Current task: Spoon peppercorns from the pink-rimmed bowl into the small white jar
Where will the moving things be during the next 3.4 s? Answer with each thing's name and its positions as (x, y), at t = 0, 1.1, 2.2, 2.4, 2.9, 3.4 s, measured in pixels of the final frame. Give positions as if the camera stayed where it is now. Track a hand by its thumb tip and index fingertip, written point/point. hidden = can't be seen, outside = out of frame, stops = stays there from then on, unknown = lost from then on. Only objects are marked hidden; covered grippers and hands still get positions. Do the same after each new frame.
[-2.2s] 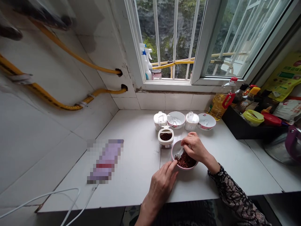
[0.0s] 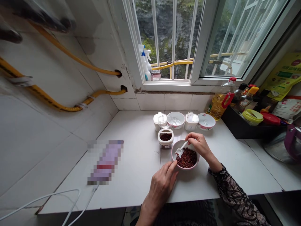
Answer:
small white plastic spoon: (182, 149) (180, 154) (174, 132) (171, 135) (181, 152) (183, 149)
right hand: (189, 139)/(186, 141) (185, 144)/(182, 148) (185, 130)/(181, 131) (182, 135)/(176, 137) (186, 144)/(182, 148) (190, 139)/(187, 143)

